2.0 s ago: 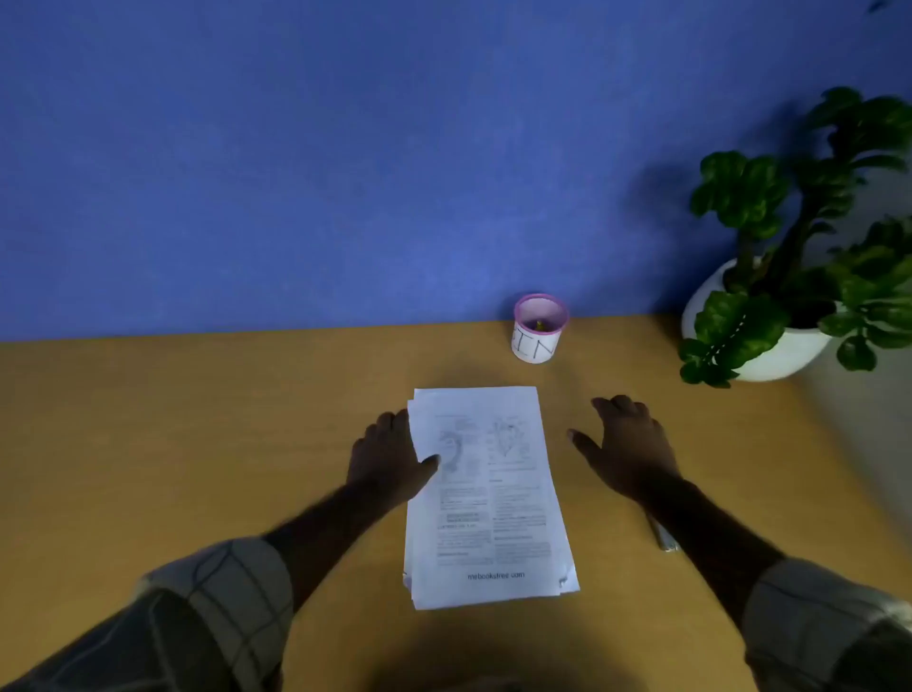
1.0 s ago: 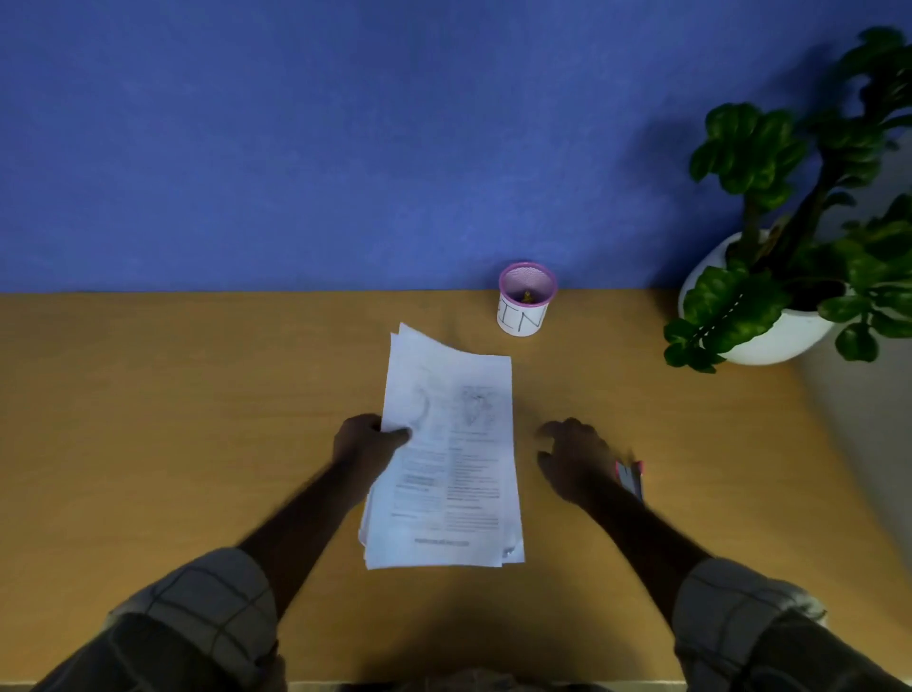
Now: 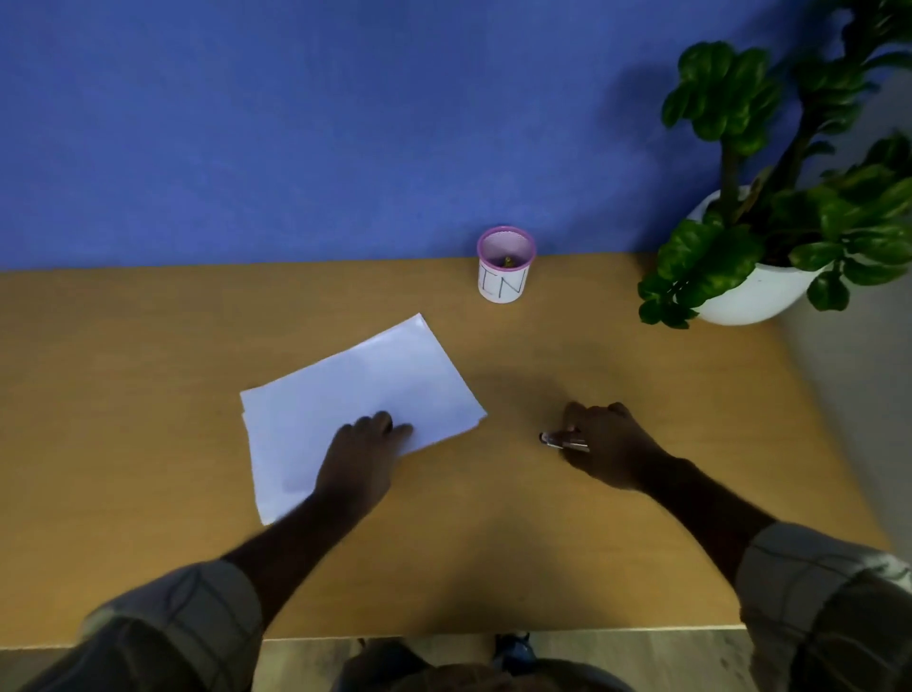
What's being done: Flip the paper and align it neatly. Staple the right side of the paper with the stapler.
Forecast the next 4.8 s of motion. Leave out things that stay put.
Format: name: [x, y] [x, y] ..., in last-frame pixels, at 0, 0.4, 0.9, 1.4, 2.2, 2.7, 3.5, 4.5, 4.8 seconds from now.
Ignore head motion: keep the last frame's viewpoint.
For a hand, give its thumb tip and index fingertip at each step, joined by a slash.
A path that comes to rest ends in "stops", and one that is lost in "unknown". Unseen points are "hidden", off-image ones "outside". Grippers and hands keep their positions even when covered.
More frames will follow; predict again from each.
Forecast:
stack of printed paper sheets: [356, 410] [368, 421] [377, 417] stops
small silver and pink stapler: [570, 442] [540, 418] [517, 424] [484, 418] [476, 417] [472, 421] [481, 412] [470, 421] [465, 424]
left hand: [376, 464]/[398, 436] [431, 450]/[421, 416] [459, 439]/[448, 398] [471, 442]/[454, 392] [472, 441]/[453, 393] [472, 442]/[454, 393] stops
right hand: [560, 453]/[567, 432] [526, 421]/[526, 406] [511, 436]/[506, 419] [502, 430]/[491, 414] [500, 432]/[487, 416] [495, 438]/[483, 421] [500, 422]/[488, 408] [495, 431]/[485, 417] [486, 430]/[478, 416]

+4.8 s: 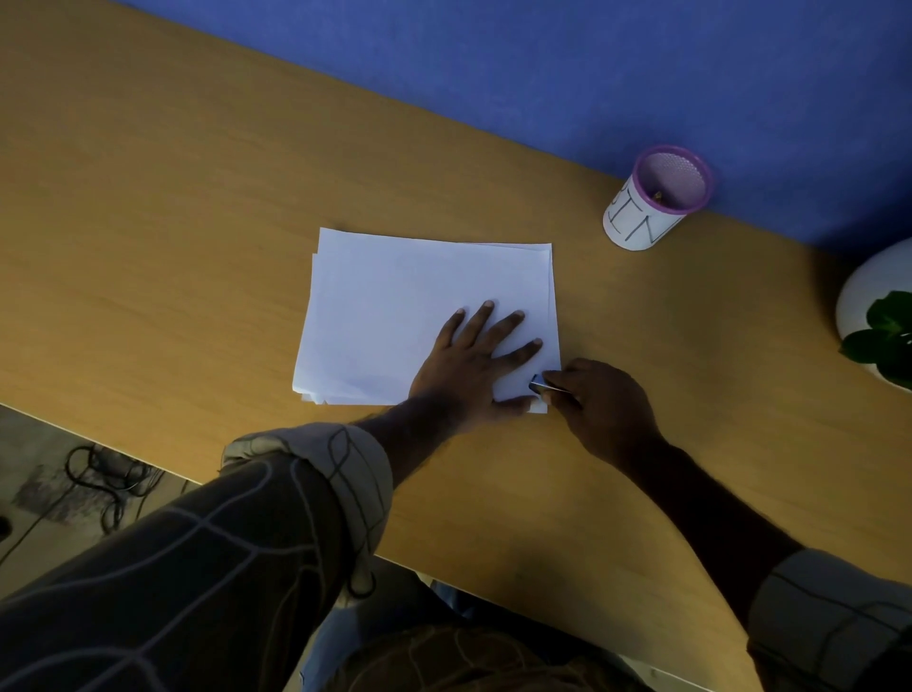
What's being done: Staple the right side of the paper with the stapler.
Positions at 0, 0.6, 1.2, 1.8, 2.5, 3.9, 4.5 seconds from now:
small silver and pink stapler: [553, 388] [550, 392] [559, 387] [553, 385] [553, 384] [569, 400] [547, 396]
right hand: [549, 390]/[546, 370] [554, 406]/[553, 384] [567, 392]/[559, 373] [563, 394]/[555, 375] [560, 392]/[555, 374] [557, 398]/[554, 391] [539, 394]/[537, 378]

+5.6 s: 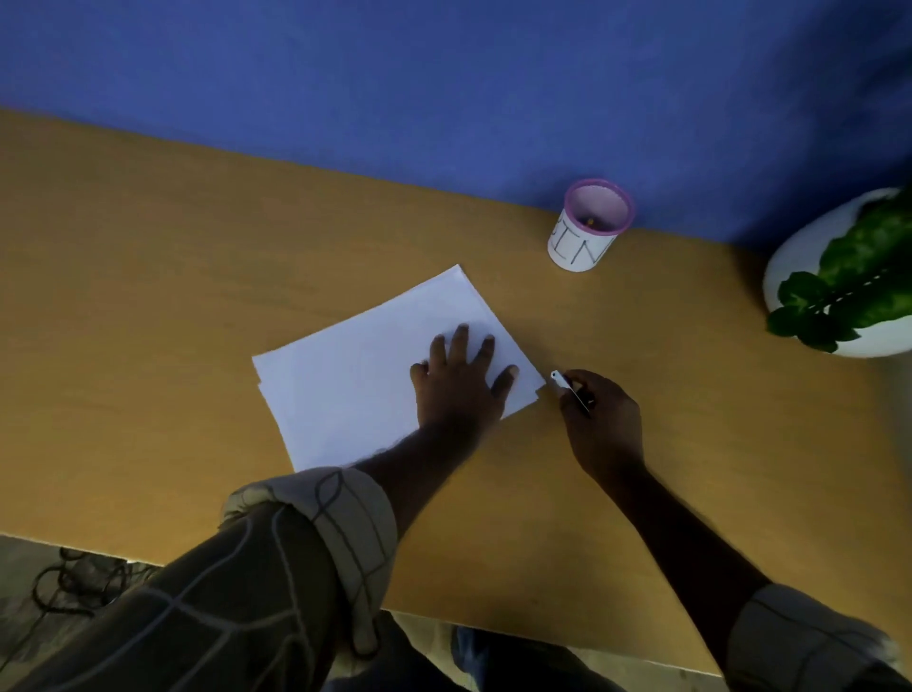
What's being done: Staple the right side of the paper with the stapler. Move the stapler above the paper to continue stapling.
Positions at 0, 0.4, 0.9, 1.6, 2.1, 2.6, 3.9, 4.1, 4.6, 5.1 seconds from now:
stack of printed paper sheets: [392, 378] [394, 388] [437, 430] stops
small silver and pink stapler: [573, 392] [558, 403] [543, 377] [533, 370] [536, 365] [536, 370] [557, 380] [559, 386] [553, 403] [552, 397]
left hand: [506, 371]/[483, 338] [471, 386]/[489, 340] [513, 379]/[518, 334] [518, 390]/[530, 337] [514, 396]/[534, 343] [516, 397]/[534, 342] [518, 391]/[533, 340] [518, 388]/[533, 338] [516, 389]/[532, 344] [517, 389]/[524, 353]
right hand: [563, 386]/[564, 370] [551, 399]/[558, 380] [539, 379]/[544, 362] [528, 380]/[539, 362] [525, 386]/[544, 364] [534, 370]/[544, 359] [555, 379]/[557, 377] [559, 390]/[564, 381] [546, 404]/[558, 388] [547, 401]/[559, 387]

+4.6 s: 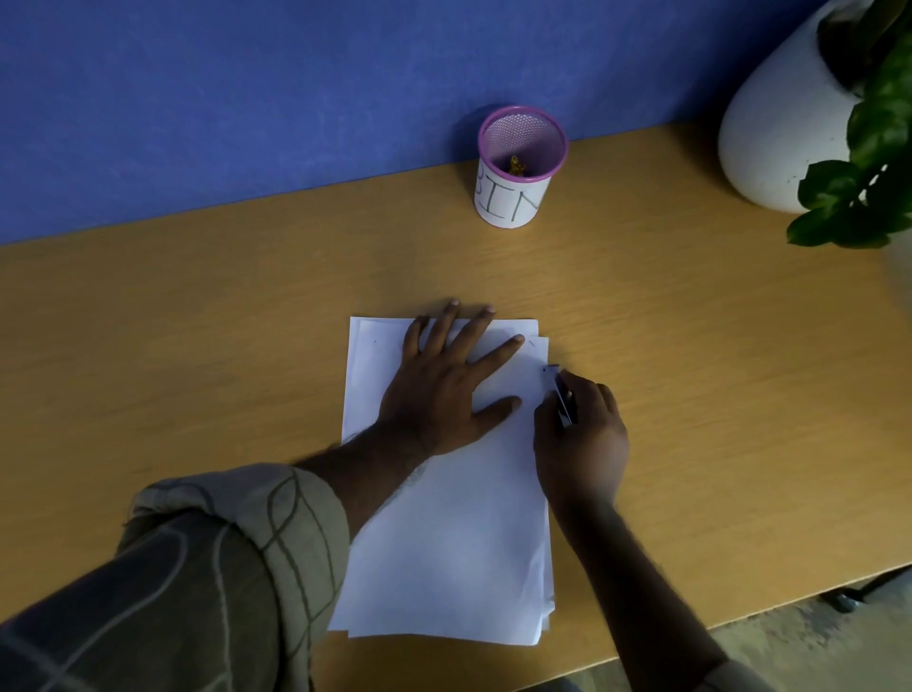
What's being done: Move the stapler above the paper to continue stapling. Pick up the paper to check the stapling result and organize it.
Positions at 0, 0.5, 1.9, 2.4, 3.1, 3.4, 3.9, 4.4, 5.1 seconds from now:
small silver and pink stapler: [560, 395] [555, 388] [559, 365] hidden hidden hidden [570, 386] stops
left hand: [513, 395]/[508, 333] [513, 394]/[502, 345] [513, 395]/[495, 325] [515, 393]/[491, 319] [515, 394]/[490, 321] [515, 395]/[492, 322] [516, 394]/[490, 319] [512, 395]/[489, 318] [414, 409]/[336, 379]
right hand: [552, 398]/[558, 375] [551, 394]/[557, 372] [555, 357]/[562, 340] [568, 347]/[569, 337] [543, 333]/[548, 343] [536, 329]/[548, 340] [573, 137]/[564, 142] [560, 140]/[557, 135] [523, 418]/[523, 405]

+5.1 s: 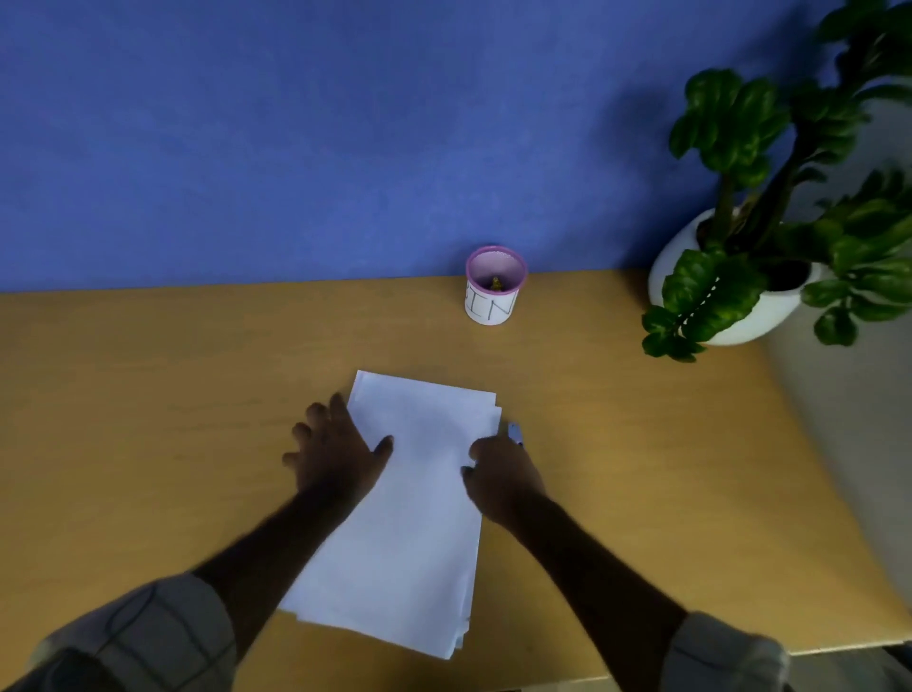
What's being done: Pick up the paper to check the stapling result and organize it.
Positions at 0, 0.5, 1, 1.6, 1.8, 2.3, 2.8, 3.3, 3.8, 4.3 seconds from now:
stack of printed paper sheets: [402, 502] [400, 506] [398, 505] [439, 410] [441, 385] [423, 404] [417, 405] [404, 391] [397, 383] [405, 359]
left hand: [389, 445]/[336, 412] [368, 459]/[336, 453] [371, 449]/[353, 453] [453, 398]/[451, 365] [373, 300]/[330, 268] [319, 254]/[337, 255] [310, 273]/[327, 260] [304, 264]/[318, 263] [309, 292]/[326, 291] [346, 342]/[339, 324]
right hand: [469, 463]/[472, 455] [450, 475]/[468, 469] [446, 475]/[466, 464] [454, 346]/[448, 321] [476, 340]/[467, 307] [488, 353]/[474, 321] [480, 351]/[466, 322] [470, 336]/[459, 316] [451, 324]/[446, 309] [455, 370]/[456, 344]

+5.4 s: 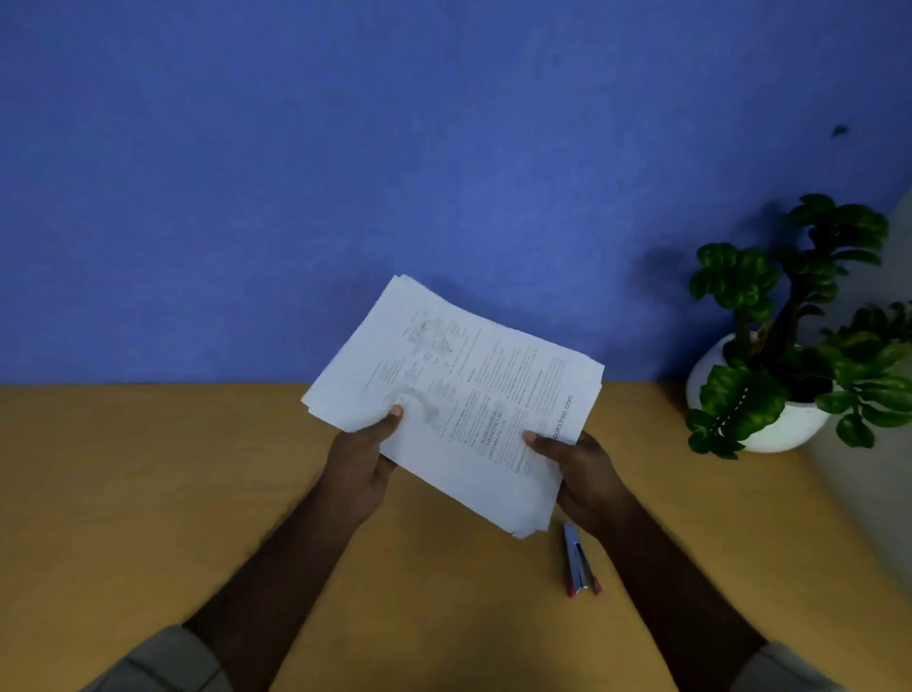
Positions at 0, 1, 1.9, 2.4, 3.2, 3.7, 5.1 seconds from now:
stack of printed paper sheets: [460, 399] [463, 464] [446, 452] [455, 475] [447, 478] [432, 482] [420, 410]
left hand: [396, 407]/[394, 386] [407, 497]/[395, 473] [368, 433]/[363, 426] [392, 391]/[401, 370] [393, 394]/[412, 395] [430, 403]/[440, 415] [389, 428]/[382, 407]
right hand: [527, 439]/[524, 410] [514, 507]/[517, 493] [518, 436]/[559, 381] [475, 443]/[472, 422] [487, 457]/[485, 431] [467, 421]/[472, 368] [491, 430]/[479, 418]

